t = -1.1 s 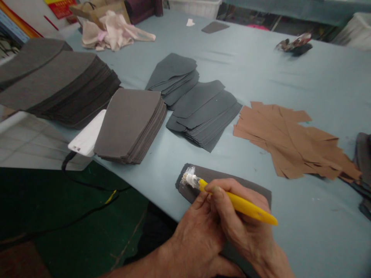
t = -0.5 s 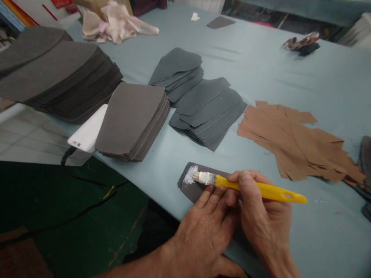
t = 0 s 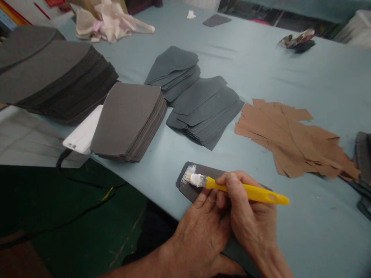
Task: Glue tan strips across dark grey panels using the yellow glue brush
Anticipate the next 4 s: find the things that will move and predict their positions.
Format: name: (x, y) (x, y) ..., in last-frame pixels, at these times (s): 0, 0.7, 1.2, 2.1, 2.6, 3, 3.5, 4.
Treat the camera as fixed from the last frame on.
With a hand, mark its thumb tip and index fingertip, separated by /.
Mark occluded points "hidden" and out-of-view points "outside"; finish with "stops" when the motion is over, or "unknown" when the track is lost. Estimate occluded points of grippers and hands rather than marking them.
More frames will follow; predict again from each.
yellow glue brush: (238, 189) outside outside outside outside (368, 263) (363, 257) (362, 254)
left hand: (257, 275)/(247, 198) (243, 262)/(240, 199) (236, 252)/(238, 198) (235, 264)/(235, 199) (248, 262)/(237, 198) (247, 260)/(237, 198) stops
right hand: (230, 173)/(219, 185) outside/(365, 229) outside/(360, 258) unknown

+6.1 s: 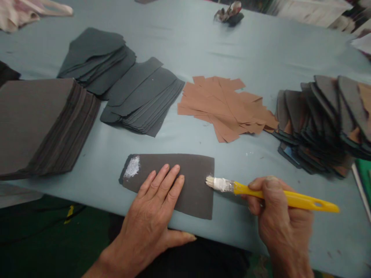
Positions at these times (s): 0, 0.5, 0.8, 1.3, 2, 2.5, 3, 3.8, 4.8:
yellow glue brush: (271, 195) (275, 193) (274, 194) (270, 194) (269, 195) (270, 192) (267, 193) (289, 196) (282, 196)
right hand: (268, 174)/(249, 188) (271, 173)/(251, 187) (269, 173)/(250, 187) (267, 174)/(249, 190) (264, 174)/(247, 188) (265, 171)/(248, 187) (263, 170)/(246, 186) (289, 176)/(270, 186) (276, 173)/(254, 188)

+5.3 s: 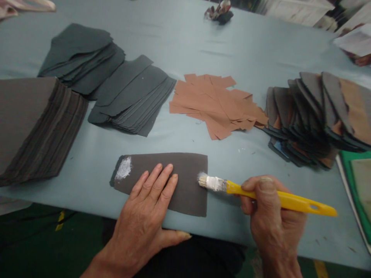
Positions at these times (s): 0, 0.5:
right hand: (265, 178)/(244, 192) (271, 173)/(253, 185)

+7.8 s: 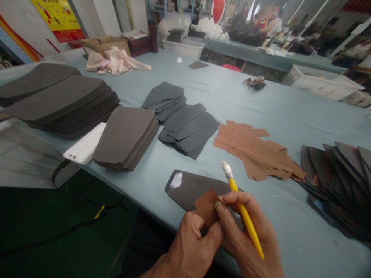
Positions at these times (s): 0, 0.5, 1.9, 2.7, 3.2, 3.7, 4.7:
yellow glue brush: (243, 209) (244, 203) (211, 182) (202, 178) (201, 182) (200, 184) (208, 179)
tan strip: (213, 212) (217, 204) (198, 191) (195, 193) (194, 195) (193, 195) (197, 193)
left hand: (233, 221)/(217, 241) (232, 216)/(231, 241) (180, 217)/(185, 205) (178, 215)/(185, 213) (178, 214)/(184, 213) (179, 214)/(184, 212) (189, 208)/(190, 223)
right hand: (219, 202)/(223, 205) (221, 191)/(227, 196) (196, 183)/(198, 186) (188, 182)/(191, 182) (190, 187)/(190, 190) (189, 185)/(190, 188) (201, 192)/(193, 195)

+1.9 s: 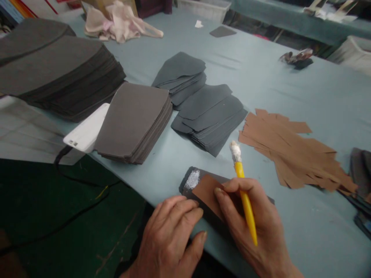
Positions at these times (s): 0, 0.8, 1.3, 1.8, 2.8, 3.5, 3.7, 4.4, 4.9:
yellow glue brush: (244, 193) (226, 183) (227, 189) (224, 191) (237, 187) (231, 200) (227, 205) (217, 195) (217, 192)
tan strip: (225, 202) (217, 201) (216, 203) (215, 204) (222, 203) (218, 200) (218, 205) (210, 198) (211, 198)
left hand: (198, 227)/(204, 213) (195, 224)/(203, 221) (195, 222)/(201, 221) (196, 222)/(202, 221) (211, 221)/(212, 240) (215, 250)/(210, 245) (192, 223)/(197, 226) (190, 218)/(197, 219) (192, 218)/(197, 221)
right hand: (221, 191)/(225, 195) (208, 185)/(212, 186) (210, 191)/(211, 197) (209, 189)/(211, 194) (226, 201)/(217, 206) (220, 192)/(218, 202) (216, 191)/(213, 200) (210, 187)/(206, 193) (208, 183)/(206, 190)

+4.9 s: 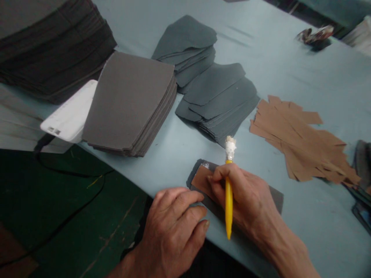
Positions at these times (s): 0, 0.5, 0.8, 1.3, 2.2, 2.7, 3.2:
left hand: (202, 215)/(207, 217) (201, 214)/(207, 218) (199, 208)/(206, 205) (199, 207)/(204, 207) (198, 207)/(205, 209) (200, 202)/(204, 196) (200, 203)/(205, 200)

